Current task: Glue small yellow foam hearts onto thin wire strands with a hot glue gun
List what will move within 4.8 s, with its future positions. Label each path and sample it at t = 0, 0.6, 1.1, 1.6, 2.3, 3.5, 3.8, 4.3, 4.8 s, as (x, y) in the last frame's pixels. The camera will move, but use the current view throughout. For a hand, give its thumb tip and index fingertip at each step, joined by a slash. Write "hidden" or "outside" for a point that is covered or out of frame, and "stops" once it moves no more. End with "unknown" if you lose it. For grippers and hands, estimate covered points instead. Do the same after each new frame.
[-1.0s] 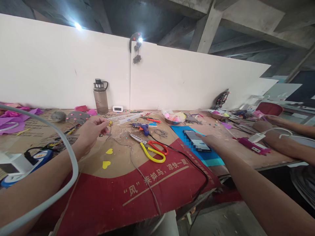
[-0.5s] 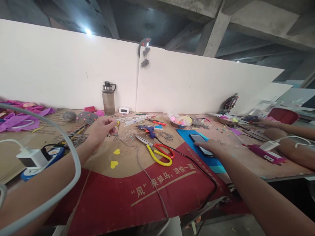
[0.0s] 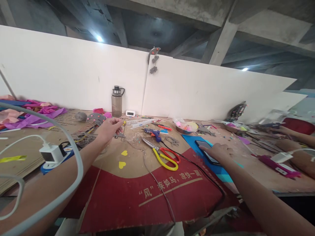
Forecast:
blue hot glue gun: (155, 134) (155, 134) (152, 133) (155, 123) (141, 120) (139, 121) stops
right hand: (200, 144)/(213, 144) (123, 134)/(122, 135) (153, 129)/(154, 133) (156, 129)/(155, 129) (142, 129)/(141, 119) stops

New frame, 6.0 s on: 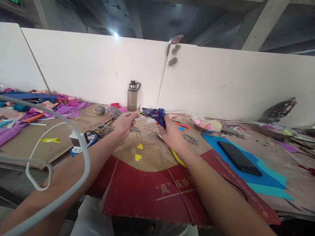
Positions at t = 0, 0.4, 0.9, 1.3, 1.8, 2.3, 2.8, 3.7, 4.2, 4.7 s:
blue hot glue gun: (157, 115) (164, 112) (167, 130) (180, 138) stops
yellow foam heart on thin wire: (139, 114) (138, 113) (143, 116) (149, 117) (150, 120) (152, 123) stops
left hand: (139, 114)/(138, 116) (139, 114)/(136, 116) (143, 115)/(140, 118) (146, 116)/(146, 117) (151, 118)/(148, 120) (154, 120)/(150, 123) (154, 122)/(152, 122) (151, 124)/(149, 126) (151, 123)/(148, 123) (152, 123)/(148, 122)
right hand: (159, 124)/(157, 116) (162, 123)/(164, 119) (168, 125)/(170, 126) (147, 123)/(152, 117) (155, 120)/(155, 122) (157, 120)/(156, 122) (156, 120)/(155, 121) (155, 122)/(154, 122) (155, 122)/(155, 124) (155, 120)/(155, 125)

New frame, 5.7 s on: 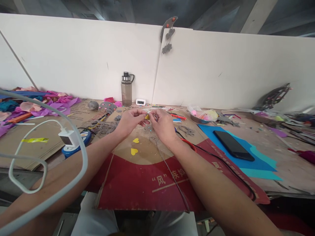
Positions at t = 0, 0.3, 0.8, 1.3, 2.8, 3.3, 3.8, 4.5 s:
blue hot glue gun: (176, 130) (176, 130) (176, 130) (176, 130) (176, 130) (169, 123) (164, 120) (158, 104)
yellow foam heart on thin wire: (147, 117) (147, 118) (145, 116) (146, 116) (133, 106) (135, 107) (135, 108) (131, 107)
left hand: (147, 116)/(147, 115) (148, 116)/(146, 117) (145, 114)/(144, 115) (146, 114)/(144, 116) (133, 104)/(131, 107) (135, 105)/(134, 108) (135, 106)/(134, 110) (130, 107)/(129, 109)
right hand: (151, 114)/(150, 117) (150, 115)/(149, 117) (148, 116)/(150, 120) (148, 115)/(150, 116) (144, 122)/(146, 125) unknown

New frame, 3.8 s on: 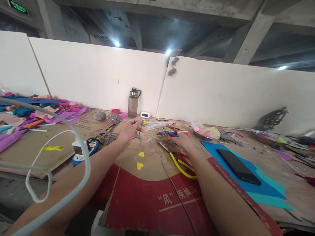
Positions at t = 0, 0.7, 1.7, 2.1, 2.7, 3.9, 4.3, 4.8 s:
blue hot glue gun: (170, 134) (167, 121) (159, 124) stops
right hand: (172, 139)/(172, 140) (165, 128)/(167, 127) (159, 132)/(159, 124) stops

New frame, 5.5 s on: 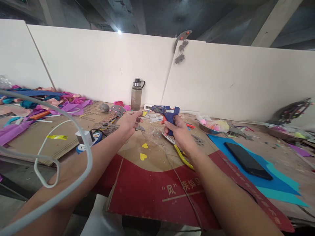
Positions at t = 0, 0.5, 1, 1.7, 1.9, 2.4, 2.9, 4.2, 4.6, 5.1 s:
blue hot glue gun: (167, 113) (174, 115) (178, 123) (184, 133) stops
yellow foam heart on thin wire: (144, 113) (147, 115) (151, 116) (154, 117) (155, 118) (156, 119) (157, 120) (158, 122) (160, 122) (158, 126)
left hand: (145, 112)/(141, 115) (148, 114)/(144, 116) (148, 115)/(148, 118) (152, 116)/(151, 117) (155, 116)/(153, 118) (157, 116)/(154, 118) (158, 117)/(157, 117) (159, 119)/(157, 121) (160, 120)/(160, 119) (160, 125)/(159, 126)
right hand: (165, 122)/(166, 119) (174, 119)/(175, 120) unknown

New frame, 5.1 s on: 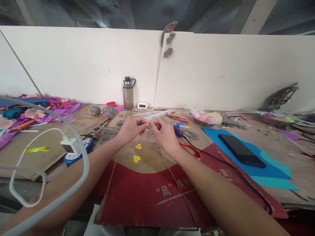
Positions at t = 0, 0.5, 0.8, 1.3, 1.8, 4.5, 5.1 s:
blue hot glue gun: (178, 130) (178, 130) (178, 130) (178, 130) (178, 130) hidden (162, 108)
yellow foam heart on thin wire: (149, 126) (151, 123) (152, 124) (150, 125) (147, 129) (136, 114) (133, 112)
long brown wire strand: (177, 185) (177, 185) (177, 185) (177, 185) (177, 185) (156, 182) (156, 182)
left hand: (151, 125)/(150, 126) (143, 117)/(143, 121) (139, 115)/(138, 125) (147, 122)/(149, 123) (147, 127)/(149, 128) (136, 112)/(134, 114) (132, 111)/(131, 112)

